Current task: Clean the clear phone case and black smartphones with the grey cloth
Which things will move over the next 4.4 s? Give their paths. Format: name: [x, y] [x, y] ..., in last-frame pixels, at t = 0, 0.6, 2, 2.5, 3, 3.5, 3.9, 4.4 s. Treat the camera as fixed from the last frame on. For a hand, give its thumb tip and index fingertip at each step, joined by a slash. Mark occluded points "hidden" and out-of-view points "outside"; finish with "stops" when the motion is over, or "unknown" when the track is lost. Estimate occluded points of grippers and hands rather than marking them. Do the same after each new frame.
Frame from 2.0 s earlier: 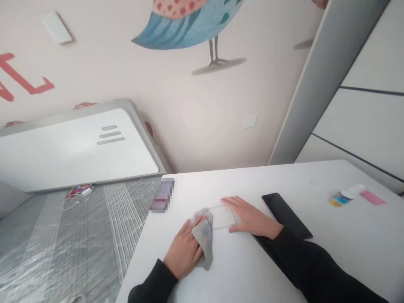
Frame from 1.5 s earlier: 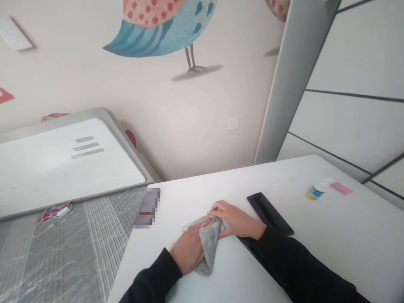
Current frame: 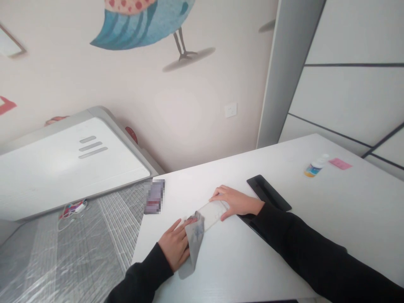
grey cleaning cloth: [194, 241] [208, 229] [201, 226] [209, 235] [219, 224] [223, 227] [216, 232] [218, 225]
clear phone case: [209, 215] [215, 209] [211, 229] [211, 215] [212, 215] [213, 216] [214, 217] [214, 220]
left hand: [187, 245]/[198, 228] [210, 236]/[210, 217] [199, 237]/[201, 222] [206, 253]/[208, 234] [217, 237]/[222, 216] [227, 248]/[225, 217] [215, 254]/[214, 225] [212, 239]/[208, 214]
right hand: [219, 223]/[209, 203] [218, 221]/[209, 204] [207, 213]/[219, 221] [215, 195]/[217, 206] [218, 194]/[201, 215] [219, 197]/[203, 222] [226, 187]/[210, 221] [225, 192]/[208, 223]

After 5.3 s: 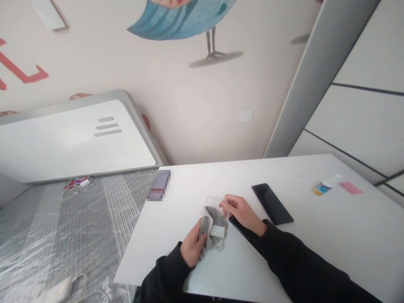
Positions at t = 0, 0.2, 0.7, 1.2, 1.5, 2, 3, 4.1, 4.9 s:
grey cleaning cloth: [212, 228] [211, 234] [209, 233] [213, 234] [212, 240] [193, 210] [208, 232] [215, 228] [205, 235]
clear phone case: [216, 222] [214, 224] [211, 240] [218, 237] [218, 237] [215, 216] [218, 244] [227, 237] [223, 213]
left hand: [211, 232]/[214, 221] [215, 230]/[214, 234] [207, 222]/[208, 230] [214, 226]/[214, 221] [216, 234]/[216, 230] [192, 204]/[195, 205] [214, 232]/[216, 236] [228, 227]/[226, 228] [211, 226]/[212, 227]
right hand: [219, 202]/[225, 211] [216, 211]/[223, 217] [215, 220]/[224, 229] [219, 207]/[228, 221] [218, 210]/[229, 222] [216, 215]/[220, 217] [217, 226]/[220, 226] [221, 205]/[221, 210] [231, 192]/[232, 199]

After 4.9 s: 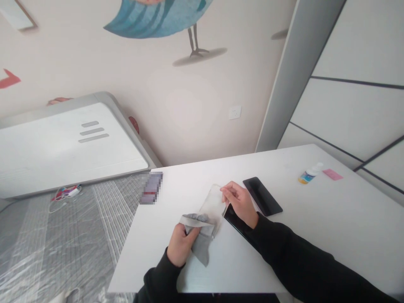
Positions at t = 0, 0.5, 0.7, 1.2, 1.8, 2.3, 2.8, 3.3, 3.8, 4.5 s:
grey cleaning cloth: [199, 234] [184, 220] [185, 221] [190, 224] [176, 220] [213, 233] [197, 244] [167, 242] [174, 243] [174, 243]
clear phone case: [211, 211] [209, 195] [194, 204] [190, 217] [205, 213] [206, 202] [203, 210] [197, 223] [197, 223] [191, 233]
smaller black smartphone: [262, 196] [262, 196] [262, 196] [262, 196] [262, 196] [262, 196] [262, 196] [260, 195] [273, 204] [212, 243]
left hand: [204, 224]/[206, 226] [180, 219]/[187, 218] unknown
right hand: [221, 189]/[223, 196] [227, 183]/[226, 188] [213, 199]/[215, 199] [205, 221]/[208, 220] [206, 215]/[210, 212] [208, 209]/[208, 205] [206, 213]/[207, 202] [250, 194]/[257, 181] [274, 210]/[280, 196] [218, 256]/[218, 235]

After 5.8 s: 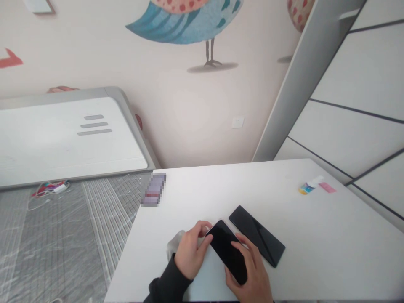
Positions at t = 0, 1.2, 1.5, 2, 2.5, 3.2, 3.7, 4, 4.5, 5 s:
grey cleaning cloth: [176, 245] [176, 245] [182, 244] [209, 280] [219, 271] [223, 270] [233, 259] [250, 251] [235, 232] [213, 224]
clear phone case: [226, 251] [217, 244] hidden hidden hidden hidden hidden hidden hidden hidden
smaller black smartphone: [229, 251] [217, 243] [213, 240] [213, 240] [213, 240] [213, 240] [213, 240] [216, 244] [208, 238] [201, 238]
left hand: [209, 234]/[212, 229] [208, 261]/[202, 236] [199, 253]/[197, 234] [198, 256]/[210, 259] [206, 261]/[208, 277] [222, 280]/[218, 253] [213, 274]/[226, 256] [229, 269]/[208, 237] [210, 264]/[192, 236] [206, 264]/[187, 236]
right hand: [231, 262]/[232, 243] [224, 263]/[228, 260] [229, 262]/[234, 267] [221, 276]/[218, 249] [233, 263]/[230, 257] [231, 261]/[229, 260] [238, 259]/[236, 245] [255, 251]/[252, 250] [239, 234]/[233, 226] [214, 246]/[201, 235]

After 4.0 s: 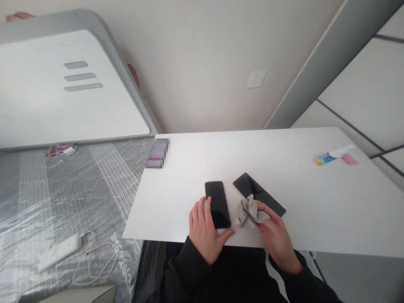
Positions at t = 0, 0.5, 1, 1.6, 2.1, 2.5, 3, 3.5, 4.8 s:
grey cleaning cloth: [250, 212] [237, 195] [212, 187] [210, 189] [211, 192] [215, 197] [204, 218] [206, 205] hidden
smaller black smartphone: [218, 205] [210, 200] [205, 200] [205, 201] [206, 201] [208, 202] [209, 199] [209, 201] hidden
left hand: [227, 223]/[209, 198] [210, 219]/[194, 197] [206, 219]/[190, 197] [206, 220]/[188, 198] [205, 218]/[187, 198] [205, 219]/[190, 198] [205, 217]/[192, 200] [206, 219]/[192, 201] unknown
right hand: [256, 212]/[252, 211] [241, 198]/[236, 191] [215, 206]/[203, 196] [209, 215]/[202, 196] [206, 224]/[201, 200] [211, 219]/[205, 199] [206, 230]/[198, 204] [209, 223]/[199, 201] unknown

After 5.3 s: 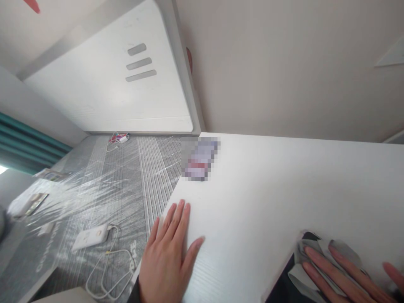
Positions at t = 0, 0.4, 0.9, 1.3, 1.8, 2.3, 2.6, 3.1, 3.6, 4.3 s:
grey cleaning cloth: hidden hidden [314, 261] [305, 251] hidden outside outside hidden hidden hidden
smaller black smartphone: [299, 279] [299, 279] [289, 274] [281, 267] [272, 249] [273, 250] [267, 246] [264, 235] stops
larger black smartphone: outside outside outside outside outside [313, 246] [319, 255] [326, 252] stops
left hand: [199, 237]/[192, 205] [234, 274]/[217, 227] outside/[270, 269] [277, 300]/[261, 261] outside/[271, 251] outside/[318, 282] outside/[313, 284] unknown

